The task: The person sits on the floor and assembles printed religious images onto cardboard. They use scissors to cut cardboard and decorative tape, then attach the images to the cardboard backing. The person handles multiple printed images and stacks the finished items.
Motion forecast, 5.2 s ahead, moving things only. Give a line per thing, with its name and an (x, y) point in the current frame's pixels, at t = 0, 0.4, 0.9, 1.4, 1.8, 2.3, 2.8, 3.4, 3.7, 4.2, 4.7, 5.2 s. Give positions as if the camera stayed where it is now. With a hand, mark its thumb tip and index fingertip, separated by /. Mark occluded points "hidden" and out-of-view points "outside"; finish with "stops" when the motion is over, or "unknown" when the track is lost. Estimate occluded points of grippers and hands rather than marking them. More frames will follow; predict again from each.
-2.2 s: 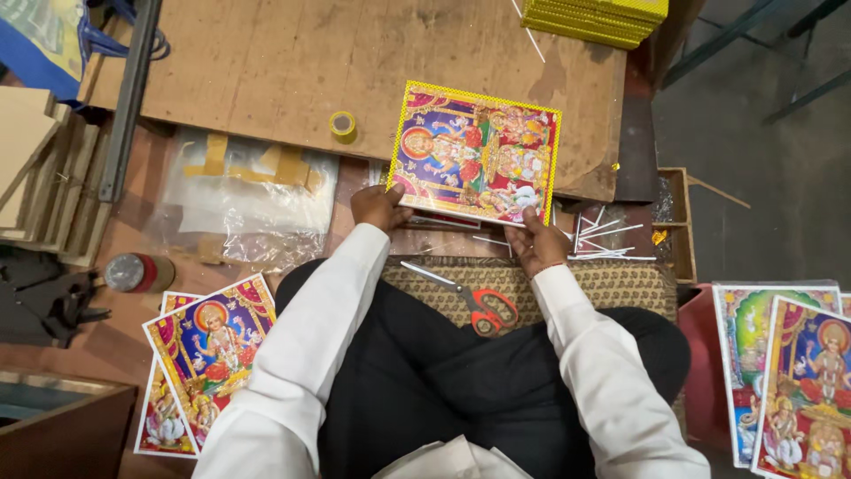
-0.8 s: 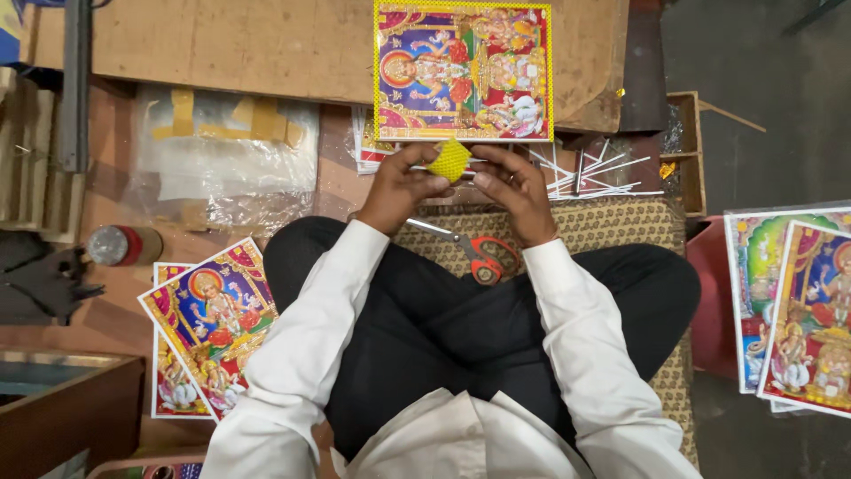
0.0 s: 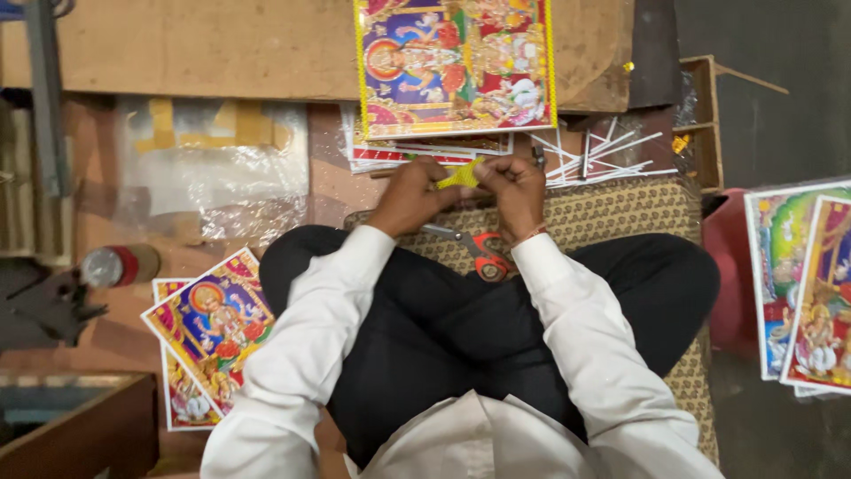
yellow tape roll: (445, 180) (337, 167) (344, 161) (345, 160) (346, 156) (356, 156) (356, 152) (357, 159) (358, 156) (369, 154) (375, 149) (392, 143)
left hand: (457, 194)/(440, 192) (379, 169)/(342, 177) (369, 153)/(360, 147) (370, 151)/(361, 147) (374, 155)/(359, 145) (378, 152)/(362, 145) (376, 143)/(363, 141) (374, 144)/(365, 142) (377, 139)/(372, 135) (380, 138)/(383, 136) (386, 125)/(387, 126) (407, 126)/(409, 122)
right hand: (488, 164)/(491, 163) (557, 139)/(561, 145) (558, 136)/(559, 143) (558, 135)/(561, 143) (557, 136)/(564, 136) (560, 132)/(563, 125) (561, 131)/(564, 127) (571, 126)/(565, 122) (568, 114)/(569, 103) (437, 183)/(445, 124) (506, 201)/(525, 180) (476, 254)/(483, 237)

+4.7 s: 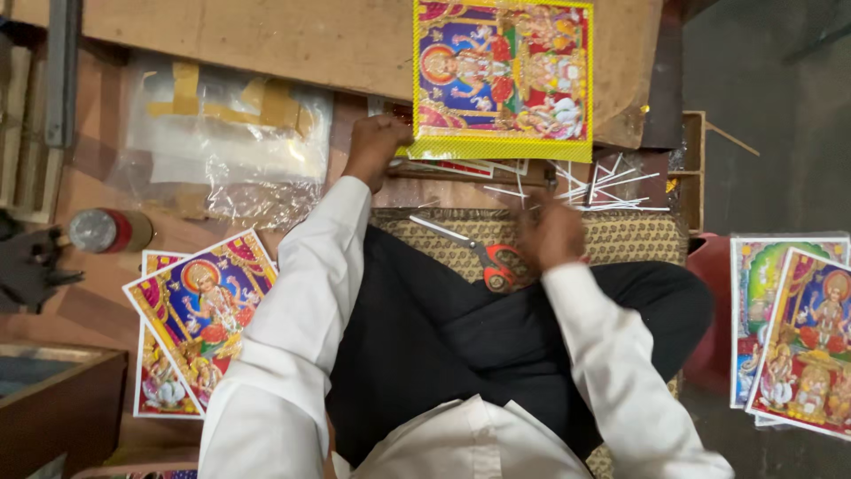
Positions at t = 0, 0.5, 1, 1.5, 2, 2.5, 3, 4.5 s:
yellow-bordered deity picture board: (503, 77) (503, 77) (503, 77) (503, 77) (503, 77) (503, 77) (537, 78) (524, 34)
yellow tape roll: (399, 150) (415, 147) (421, 147) (421, 147) (391, 113) (307, 37) (298, 32) (298, 32)
orange-handled scissors: (479, 250) (471, 258) (414, 222) (418, 209) (427, 240) (475, 253) stops
left hand: (412, 130)/(411, 131) (431, 133)/(433, 131) (428, 132)/(423, 133) (428, 132)/(424, 135) (395, 99)/(395, 98) (337, 36)/outside (412, 61)/(398, 31) outside
right hand: (513, 219)/(533, 202) (482, 266)/(488, 250) (450, 222)/(429, 227) (435, 224)/(428, 212) (431, 260)/(432, 233) (523, 163)/(515, 156) (541, 117)/(566, 94) (588, 11)/(598, 2)

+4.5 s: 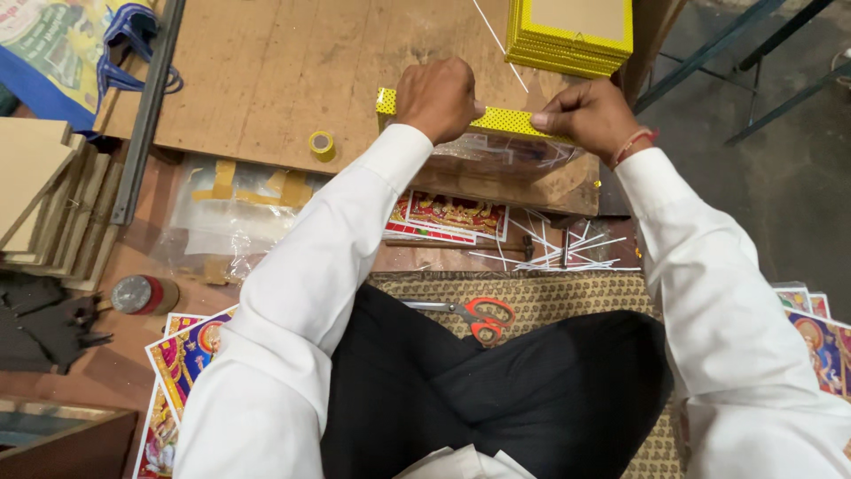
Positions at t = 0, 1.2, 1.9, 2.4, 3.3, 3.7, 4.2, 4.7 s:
yellow-bordered deity picture board: (485, 137) (469, 131) (489, 136) (483, 133) (496, 135) (464, 129) (478, 137) (480, 132)
left hand: (481, 109)/(464, 102) (400, 84)/(393, 93) (394, 84)/(395, 88) (397, 83)/(389, 96) (393, 85)/(392, 87) (394, 80)/(397, 82) (409, 71)/(412, 59) (453, 107)/(451, 96)
right hand: (535, 120)/(543, 113) (467, 153)/(469, 112) (416, 133)/(409, 99) (584, 120)/(583, 127) (415, 133)/(407, 97) (549, 124)/(552, 99) (549, 130)/(547, 114) (539, 123)/(543, 107)

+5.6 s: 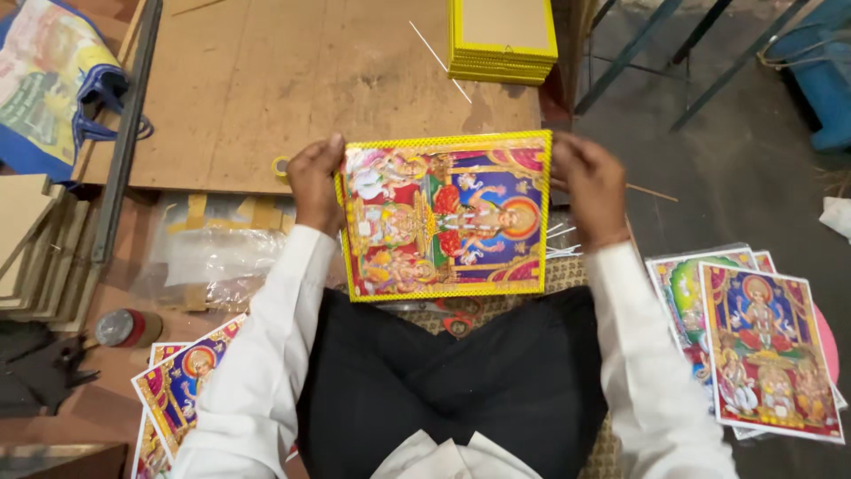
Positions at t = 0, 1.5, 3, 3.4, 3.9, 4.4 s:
yellow-bordered deity picture board: (445, 216) (464, 138) (501, 14) stops
plain cardboard sheet: (19, 216) (19, 216) (19, 216) (19, 216) outside (89, 145)
left hand: (335, 137)/(342, 145) (381, 175)/(385, 162) (412, 204)/(405, 182) (64, 293)/(53, 298) outside (95, 219)/(74, 206)
right hand: (556, 155)/(557, 140) (513, 208)/(510, 194) (500, 221)/(492, 200) (511, 276)/(511, 257) (513, 270)/(517, 254) (501, 262)/(502, 247)

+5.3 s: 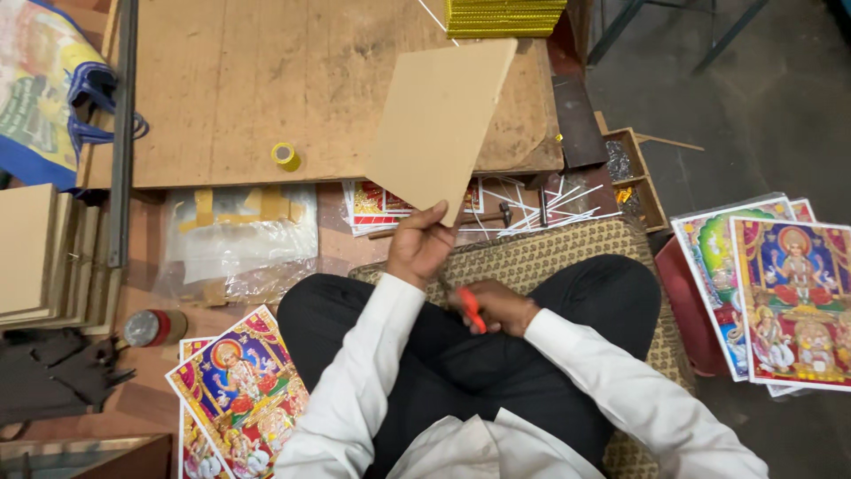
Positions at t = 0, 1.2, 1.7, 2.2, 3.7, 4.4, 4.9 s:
orange-handled scissors: (459, 297) (478, 243) (473, 232) (473, 201) (488, 187) (466, 300) (456, 290)
plain cardboard sheet: (439, 126) (407, 126) (408, 132) (415, 139) (426, 147) (435, 144) (418, 144)
left hand: (436, 203)/(439, 185) (440, 201)/(448, 194) (442, 209)/(453, 205) (444, 218)/(458, 208) (444, 221)/(456, 210) (434, 262)/(452, 246) (402, 216)/(406, 196)
right hand: (455, 295)/(460, 290) (458, 287)/(477, 249) (449, 274)/(468, 236) (451, 246)/(474, 204) (461, 200)/(481, 192) (467, 308)/(467, 288) (476, 244)/(482, 231)

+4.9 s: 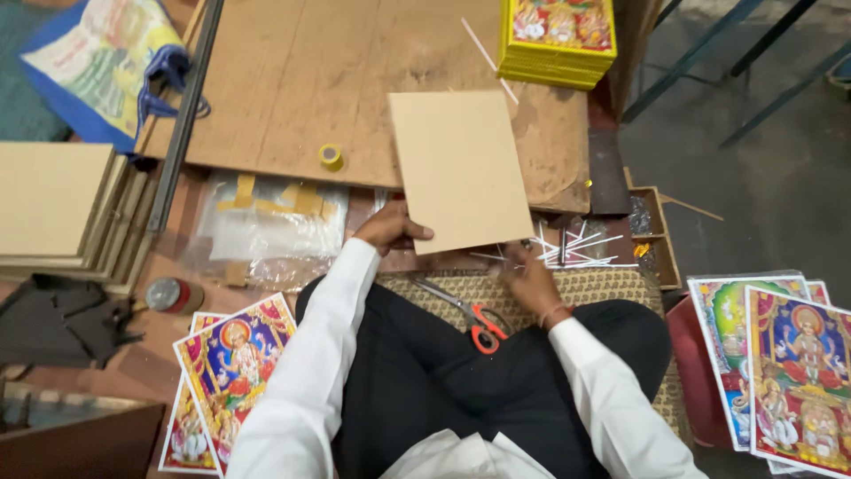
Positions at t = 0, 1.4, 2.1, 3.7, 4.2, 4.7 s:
orange-handled scissors: (469, 311) (469, 311) (469, 307) (468, 297) (498, 272) (512, 279)
printed deity image sheet: (239, 373) (239, 373) (263, 377) (203, 273) hidden hidden
left hand: (431, 233)/(437, 215) (358, 314)/(342, 292) (221, 341)/(147, 332) (143, 238)/(124, 230) unknown
right hand: (495, 273)/(502, 261) (591, 307)/(604, 298) (489, 330)/(491, 304) (474, 329)/(478, 292) (490, 296)/(493, 274) (517, 289)/(495, 281)

